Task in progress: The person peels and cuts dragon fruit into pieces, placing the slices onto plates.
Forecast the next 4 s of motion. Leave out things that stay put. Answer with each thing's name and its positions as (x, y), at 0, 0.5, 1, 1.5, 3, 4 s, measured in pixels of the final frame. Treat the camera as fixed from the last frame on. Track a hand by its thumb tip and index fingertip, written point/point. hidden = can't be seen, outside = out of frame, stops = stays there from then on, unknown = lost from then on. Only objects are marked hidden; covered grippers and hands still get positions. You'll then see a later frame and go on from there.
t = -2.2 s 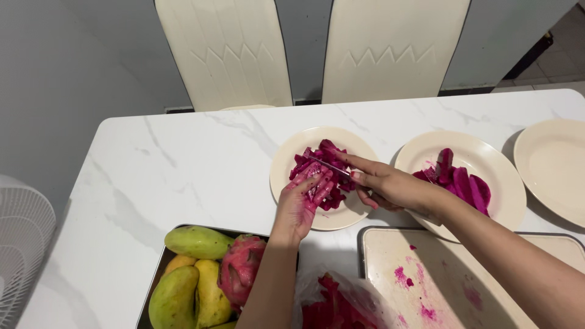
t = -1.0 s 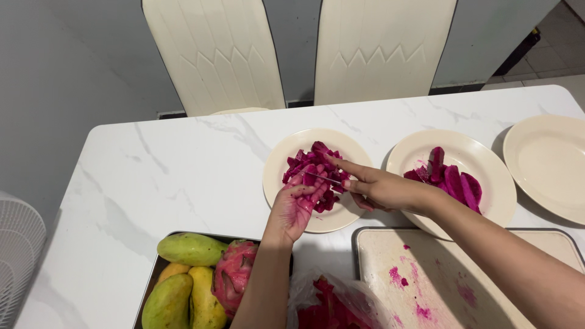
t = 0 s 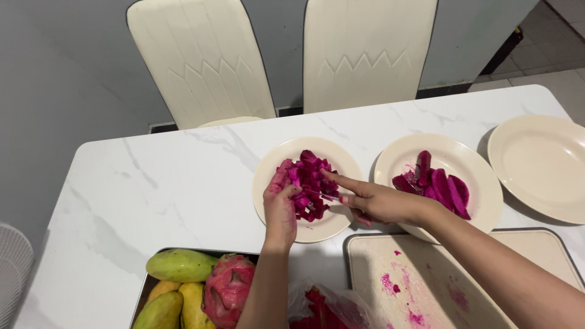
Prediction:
small kitchen knife: (341, 199) (431, 193) (469, 196) (479, 212) (347, 233) (346, 192)
thick magenta dragon fruit slice: hidden hidden hidden (422, 180) (317, 197) (311, 204)
left hand: (298, 189)/(291, 159) (398, 196)/(385, 158) (440, 190)/(412, 150) (429, 184)/(414, 176) (306, 189)/(312, 175) (317, 200)/(316, 181)
right hand: (340, 197)/(326, 173) (433, 190)/(424, 164) (469, 188)/(458, 166) (478, 184)/(462, 168) (333, 212)/(337, 185) (343, 188)/(329, 170)

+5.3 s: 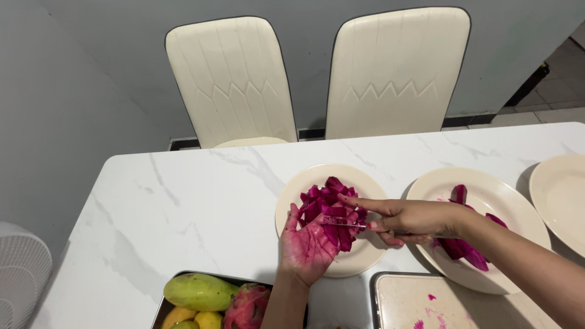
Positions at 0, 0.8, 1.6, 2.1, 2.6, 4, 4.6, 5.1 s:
small kitchen knife: (366, 226) (371, 226) (437, 202) (514, 218) (515, 217) (361, 215) (366, 219) (367, 221)
thick magenta dragon fruit slice: (336, 230) (334, 218) hidden hidden hidden hidden hidden hidden
magenta dragon fruit wedge: (473, 257) (473, 257) (473, 257) (474, 248) (474, 241) (324, 227) (323, 225) (327, 232)
left hand: (292, 202)/(340, 200) (292, 196)/(334, 194) (369, 203)/(368, 176) (481, 262)/(448, 219) (476, 254)/(441, 225) (309, 219)/(317, 206) (310, 216)/(316, 203) (315, 218)/(324, 201)
right hand: (368, 221)/(346, 201) (378, 224)/(350, 197) (437, 200)/(406, 172) (508, 205)/(485, 188) (511, 204)/(484, 186) (360, 213)/(345, 190) (367, 219)/(351, 190) (368, 221)/(353, 194)

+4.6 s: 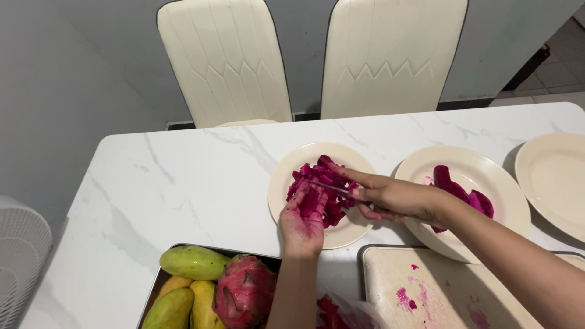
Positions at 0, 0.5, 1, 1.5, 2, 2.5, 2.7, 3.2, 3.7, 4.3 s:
small kitchen knife: (351, 193) (353, 195) (349, 206) (347, 210) (357, 208) (476, 195) (490, 199) (502, 198) (497, 188) (509, 198)
left hand: (299, 193)/(305, 180) (304, 194)/(313, 178) (288, 191)/(309, 177) (284, 186)/(311, 170) (309, 167)/(291, 153) (422, 179)/(412, 155) (435, 189)/(418, 171) (428, 192)/(423, 173) (442, 186)/(432, 169) (447, 194)/(432, 174)
right hand: (352, 192)/(338, 166) (353, 194)/(341, 170) (349, 203)/(332, 176) (347, 207)/(332, 180) (359, 209)/(347, 175) (466, 174)/(461, 146) (483, 179)/(478, 155) (495, 175)/(491, 151) (489, 161)/(486, 143) (501, 174)/(496, 158)

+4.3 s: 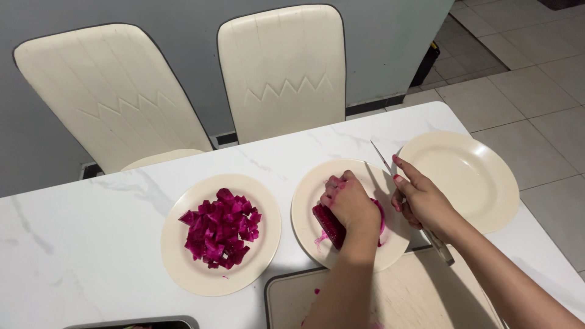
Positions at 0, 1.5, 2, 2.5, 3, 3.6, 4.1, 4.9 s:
small kitchen knife: (407, 196) (256, 218) (256, 222) (258, 229) (256, 238) (287, 231) (395, 222) (387, 217)
dark magenta dragon fruit strip: (329, 226) (329, 226) (329, 226) (329, 226) (329, 226) (329, 226) (329, 226) (332, 206)
left hand: (362, 197)/(346, 180) (227, 227)/(234, 209) (227, 230)/(234, 204) (178, 214)/(230, 199) (177, 217)/(233, 194) (230, 205)/(228, 184) (328, 235)/(333, 185) (323, 207)/(330, 199)
right hand: (396, 176)/(393, 159) (253, 218)/(241, 194) (251, 220)/(244, 197) (255, 229)/(244, 198) (251, 239)/(238, 210) (282, 222)/(268, 207) (383, 198)/(366, 191) (380, 191)/(360, 187)

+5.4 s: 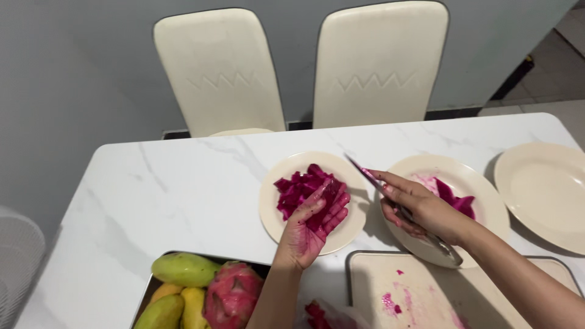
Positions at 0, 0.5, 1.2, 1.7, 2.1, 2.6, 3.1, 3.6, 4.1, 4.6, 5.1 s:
small kitchen knife: (398, 205) (346, 203) (343, 205) (341, 207) (342, 210) (343, 208) (339, 209) (351, 202) (405, 218) (490, 222) (484, 225)
dark magenta dragon fruit strip: (324, 203) (305, 210) (303, 203) (304, 201) (305, 201) (302, 204) (301, 201) hidden hidden hidden hidden
dark magenta dragon fruit strip: (416, 207) (416, 207) (416, 207) (416, 207) (416, 207) (416, 207) (416, 207) (416, 207) (416, 207) (416, 207) (417, 221)
left hand: (319, 199)/(330, 180) (304, 201)/(312, 187) (304, 209)/(310, 184) (291, 200)/(311, 178) (287, 196)/(310, 175) (278, 190)/(308, 172) (271, 184)/(307, 168) (282, 178)/(285, 158) (354, 188)/(345, 162) (397, 219)/(425, 184) (386, 220)/(415, 197)
right hand: (382, 184)/(364, 171) (346, 198)/(333, 183) (343, 202)/(335, 183) (345, 208)/(334, 181) (343, 208)/(340, 182) (340, 206)/(337, 178) (339, 206)/(335, 179) (350, 204)/(350, 170) (404, 206)/(404, 175) (484, 209)/(487, 186) (474, 213)/(480, 189)

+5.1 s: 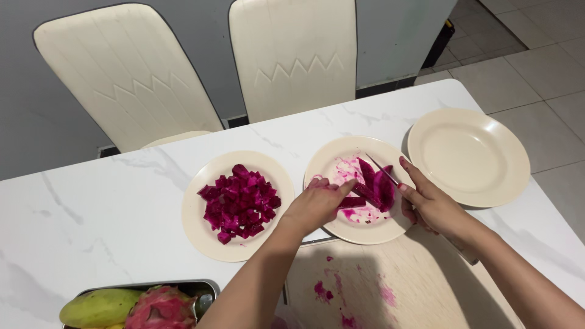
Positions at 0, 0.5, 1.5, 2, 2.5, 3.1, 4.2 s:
small kitchen knife: (409, 195) (412, 200) (421, 200) (326, 200) (280, 200) (277, 197) (274, 205)
dark magenta dragon fruit strip: (349, 202) (358, 234) (375, 217) (282, 197) (249, 205) (247, 205) (244, 203)
left hand: (327, 204)/(351, 177) (359, 208)/(361, 193) (362, 207)/(375, 206) (285, 205)/(291, 184) (247, 216)/(253, 190) (245, 207)/(250, 186) (240, 208)/(246, 183)
right hand: (399, 185)/(404, 161) (404, 177)/(403, 160) (414, 175)/(410, 157) (323, 198)/(307, 178) (274, 198)/(269, 183) (273, 196)/(268, 177) (271, 204)/(269, 179)

